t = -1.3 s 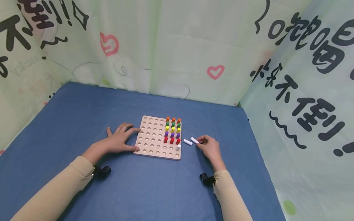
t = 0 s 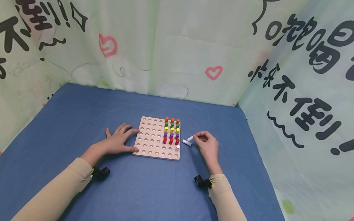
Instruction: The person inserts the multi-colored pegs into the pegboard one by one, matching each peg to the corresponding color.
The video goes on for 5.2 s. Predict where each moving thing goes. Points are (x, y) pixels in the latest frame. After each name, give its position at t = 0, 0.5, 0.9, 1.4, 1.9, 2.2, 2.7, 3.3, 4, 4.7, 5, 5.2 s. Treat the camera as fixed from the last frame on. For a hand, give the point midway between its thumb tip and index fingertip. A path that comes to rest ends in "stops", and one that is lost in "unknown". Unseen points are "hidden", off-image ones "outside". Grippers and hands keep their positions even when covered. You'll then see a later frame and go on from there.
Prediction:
white peg: (191, 138) (184, 138) (177, 141) (172, 145) stops
right hand: (199, 135) (194, 135) (187, 137) (181, 140) (179, 142) (177, 145) (176, 146) (182, 140) (189, 138) (186, 144) (188, 143) (189, 139)

